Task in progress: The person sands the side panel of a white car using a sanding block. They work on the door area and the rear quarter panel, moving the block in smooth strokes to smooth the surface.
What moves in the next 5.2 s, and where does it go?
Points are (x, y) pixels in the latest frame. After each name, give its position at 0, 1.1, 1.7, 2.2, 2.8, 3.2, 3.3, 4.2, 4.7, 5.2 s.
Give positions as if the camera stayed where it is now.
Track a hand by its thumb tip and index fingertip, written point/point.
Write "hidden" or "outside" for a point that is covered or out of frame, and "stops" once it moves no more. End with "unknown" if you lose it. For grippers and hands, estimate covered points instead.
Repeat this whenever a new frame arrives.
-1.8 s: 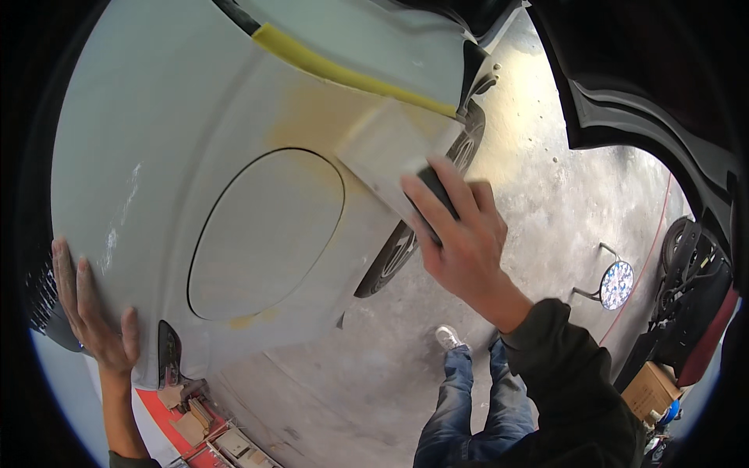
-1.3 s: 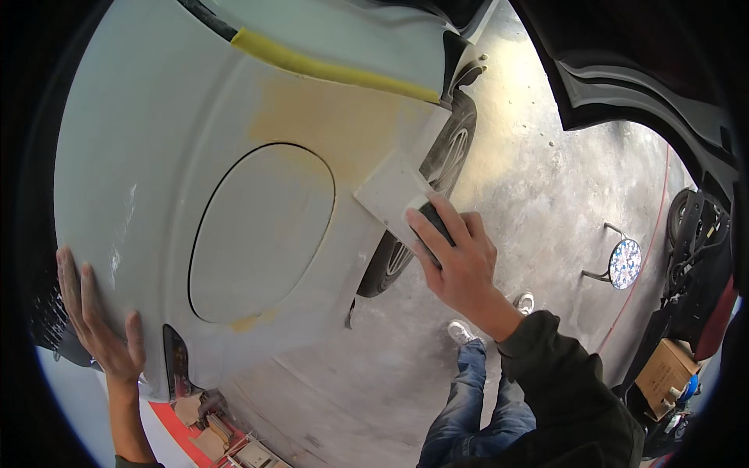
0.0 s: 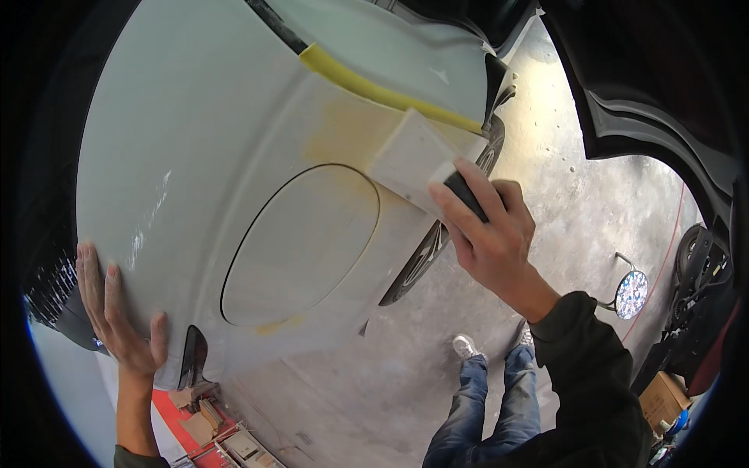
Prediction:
white sanding block with black handle: (445, 180) (411, 166) (441, 185) (452, 174) (412, 167) (448, 198) (458, 213) (437, 224) (442, 230) (442, 228)
left hand: (152, 308)/(109, 260) (150, 301)/(110, 254) (142, 306)/(104, 258) stops
right hand: (447, 209)/(428, 187) (438, 210)/(415, 187) (452, 218)/(433, 195) (464, 203)/(443, 183) (443, 203)/(422, 183) (453, 230)/(432, 205) (461, 237)/(444, 211) (434, 249)/(425, 221) stops

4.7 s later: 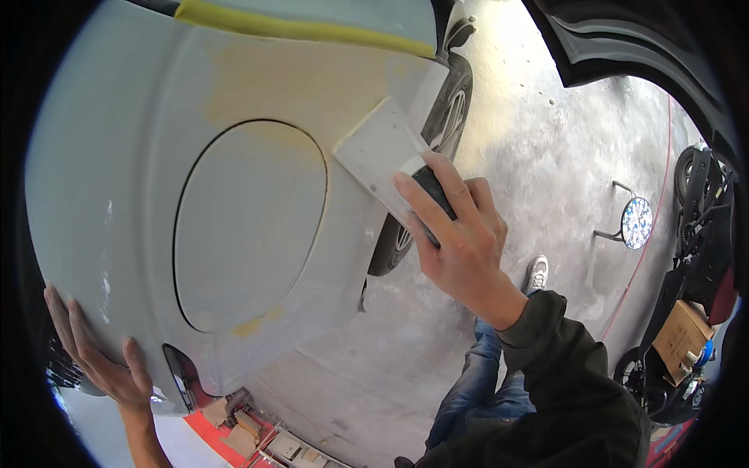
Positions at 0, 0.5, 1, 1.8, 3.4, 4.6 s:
white sanding block with black handle: (412, 175) (412, 173) (376, 117) (371, 105) (372, 121) (526, 220)
right hand: (409, 203)/(390, 171) (413, 206)/(393, 173) (405, 165)/(379, 134) (401, 143)/(359, 123) (414, 171)/(380, 135) (525, 236)/(531, 206)

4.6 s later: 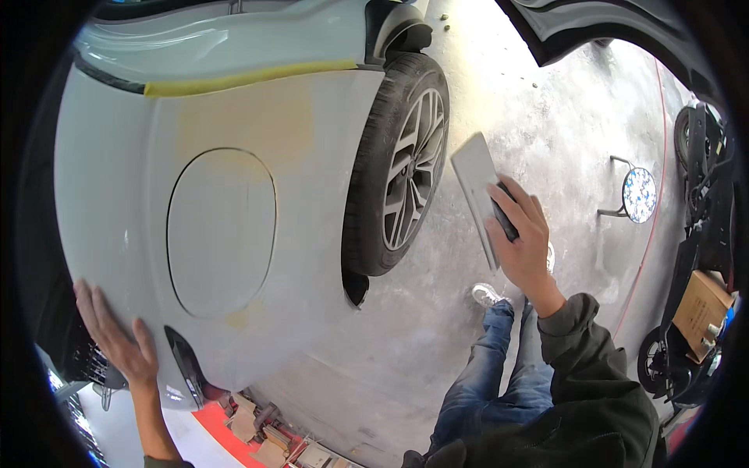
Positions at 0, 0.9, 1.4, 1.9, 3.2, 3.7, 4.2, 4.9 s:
white sanding block with black handle: (486, 201) (520, 277) (522, 264) (527, 263) (516, 229) (431, 173) (332, 142) (301, 132)
left hand: (133, 316)/(95, 285) (284, 221)/(270, 154) (316, 192)/(271, 128) (343, 190)/(302, 131) (477, 266)/(466, 230) (290, 344)/(237, 313) (167, 362)/(122, 343) (171, 371)/(126, 357)
right hand: (488, 217)/(488, 187) (525, 285)/(525, 255) (526, 268)/(524, 242) (530, 264)/(528, 240) (554, 212)/(519, 210) (422, 177)/(421, 117) (336, 154)/(297, 120) (315, 145)/(265, 118)

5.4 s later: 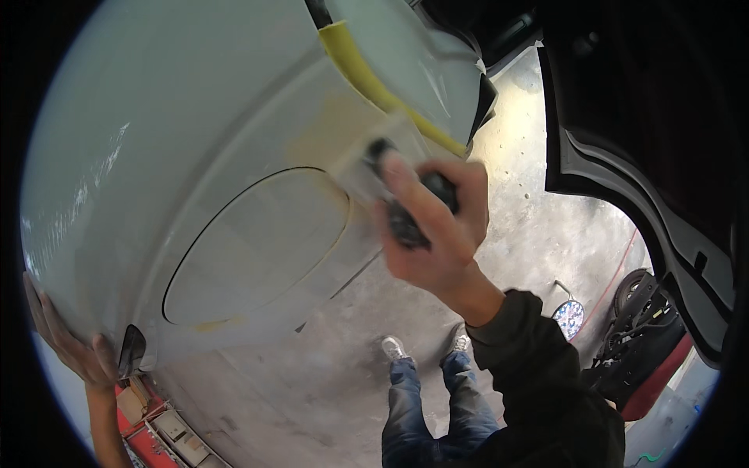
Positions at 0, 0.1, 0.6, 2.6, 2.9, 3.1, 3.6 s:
white sanding block with black handle: (404, 194) (396, 183) (378, 180) (383, 156) (394, 157) stops
right hand: (391, 202)/(392, 163) (387, 195)/(387, 156) (381, 191)/(373, 158) (395, 171)/(346, 175) (398, 169)/(350, 176) (397, 172)/(348, 176) (392, 167)/(363, 157)

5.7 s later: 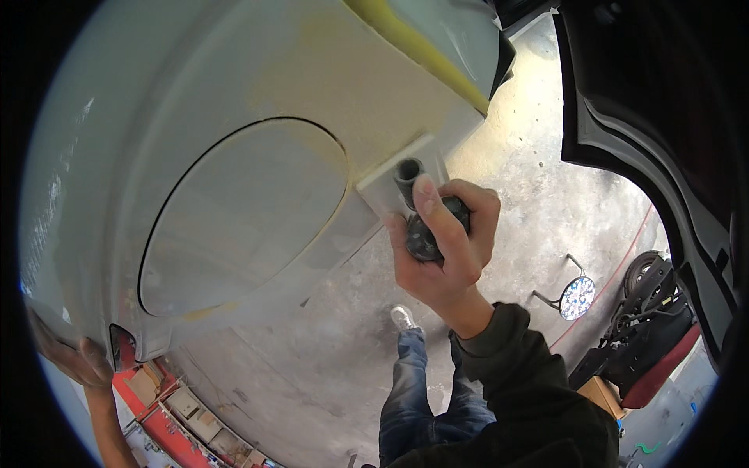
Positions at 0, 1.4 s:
white sanding block with black handle: (424, 208) (438, 146)
right hand: (397, 210)/(414, 171) (410, 165)/(416, 125)

